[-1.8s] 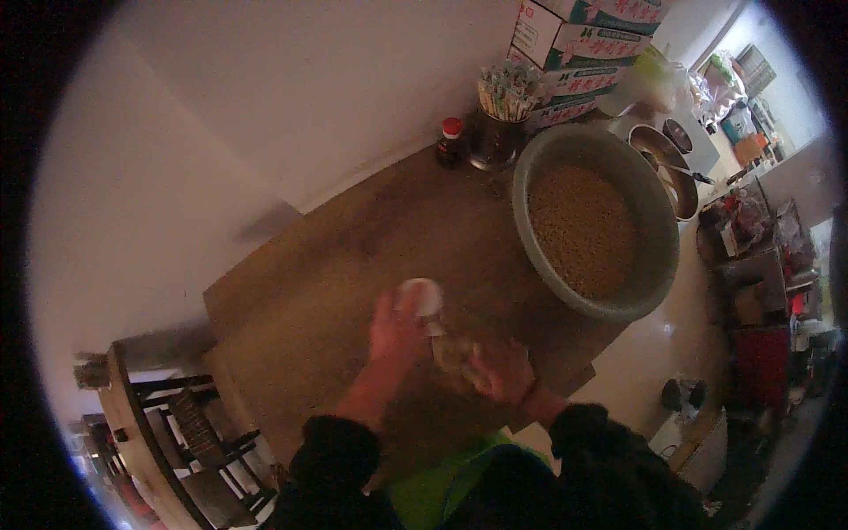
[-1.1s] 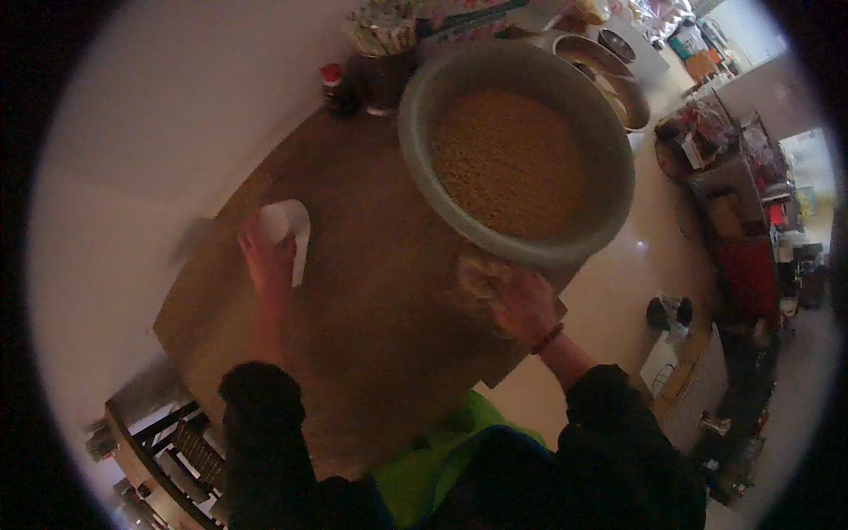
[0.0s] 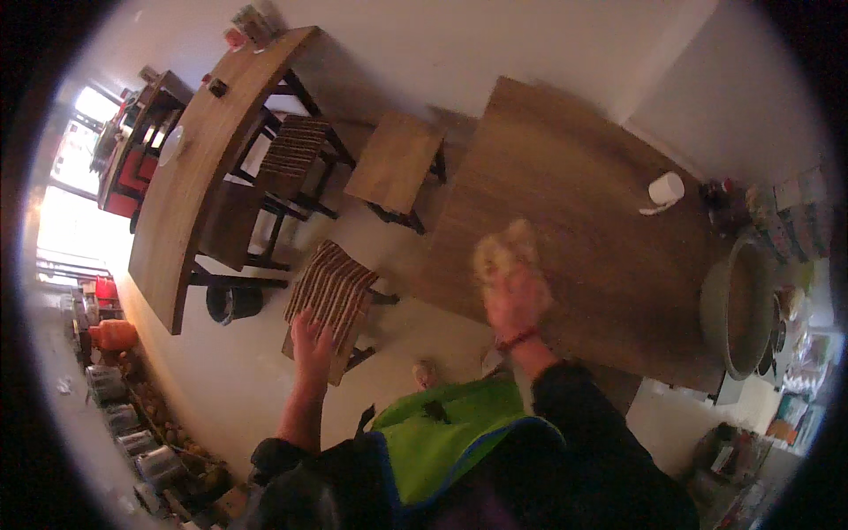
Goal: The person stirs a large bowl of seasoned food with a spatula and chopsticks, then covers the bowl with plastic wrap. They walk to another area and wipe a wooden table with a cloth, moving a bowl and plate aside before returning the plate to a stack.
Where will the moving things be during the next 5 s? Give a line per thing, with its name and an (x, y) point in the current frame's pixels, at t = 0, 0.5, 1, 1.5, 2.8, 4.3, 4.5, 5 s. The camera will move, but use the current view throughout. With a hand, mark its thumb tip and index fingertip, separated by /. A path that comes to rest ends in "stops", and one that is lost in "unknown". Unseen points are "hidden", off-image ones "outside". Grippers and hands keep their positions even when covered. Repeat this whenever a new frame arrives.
beige wiping cloth: (505, 257) (466, 208) (547, 94) (560, 156) (200, 191) (141, 284) (144, 263) (157, 287)
left hand: (325, 330)/(309, 309) (307, 332)/(296, 317) (351, 327)/(330, 313) (316, 391)/(300, 381) (196, 406)/(192, 399) (163, 369)/(163, 361) (166, 368)/(165, 359) (172, 352)/(171, 345)
right hand: (494, 291)/(500, 270) (483, 224)/(476, 207) (544, 102)/(537, 85) (552, 158)/(554, 139) (205, 201)/(200, 185) (145, 288)/(138, 275) (142, 254)/(137, 241) (164, 287)/(157, 278)

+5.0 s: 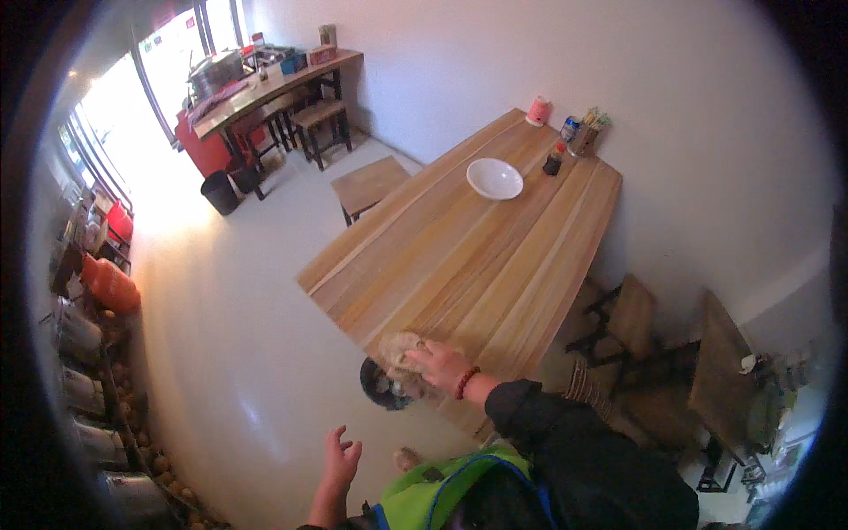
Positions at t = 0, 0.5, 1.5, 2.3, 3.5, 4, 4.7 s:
beige wiping cloth: (404, 358) (479, 298) (588, 187) (589, 188) (550, 156) (511, 145) (463, 195)
white shallow bowl: (494, 179) (494, 179) (499, 174) (501, 160) (466, 215) (393, 298) (389, 285)
red-capped sauce bottle: (554, 160) (554, 160) (554, 160) (551, 128) (554, 122) stops
left hand: (357, 446)/(343, 431) (402, 420)/(378, 403) (531, 202)/(523, 174) (556, 142)/(542, 135) (471, 218)/(467, 221) (430, 284)/(415, 289) (434, 275)/(422, 282)
right hand: (428, 364)/(416, 346) (478, 320)/(476, 297) (591, 192)/(595, 182) (591, 194)/(594, 179) (540, 155)/(544, 154) (508, 153)/(509, 150) (467, 203)/(460, 201)

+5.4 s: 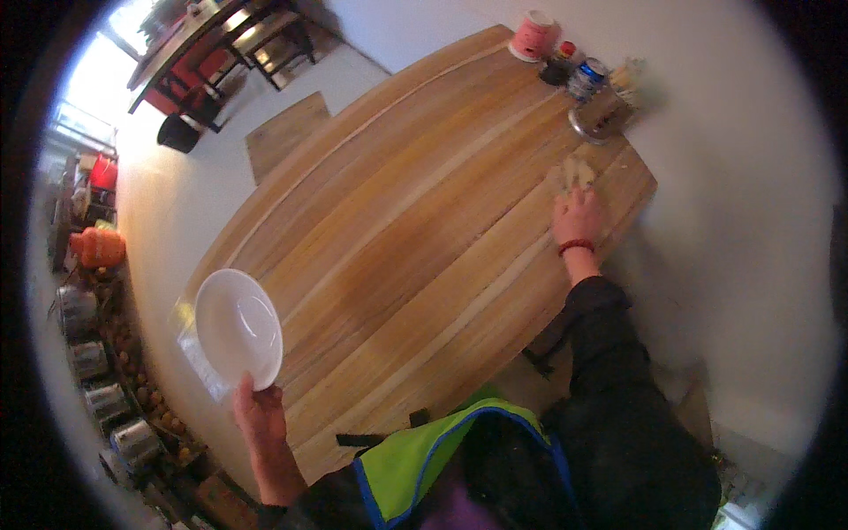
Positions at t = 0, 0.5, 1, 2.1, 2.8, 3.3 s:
beige wiping cloth: (571, 180) (283, 418) (429, 192) (269, 357) (455, 292) (316, 433)
white shallow bowl: (238, 330) (200, 433) (224, 461) (238, 478) (247, 454) (225, 460)
left hand: (243, 378)/(243, 366) (212, 473)/(211, 462) (229, 493)/(229, 482) (245, 511)/(245, 502) (249, 494)/(251, 485) (238, 499)/(239, 488)
right hand: (564, 203)/(575, 189) (293, 428)/(279, 421) (420, 205)/(431, 183) (275, 368)/(275, 364) (448, 313)/(453, 300) (340, 441)/(328, 438)

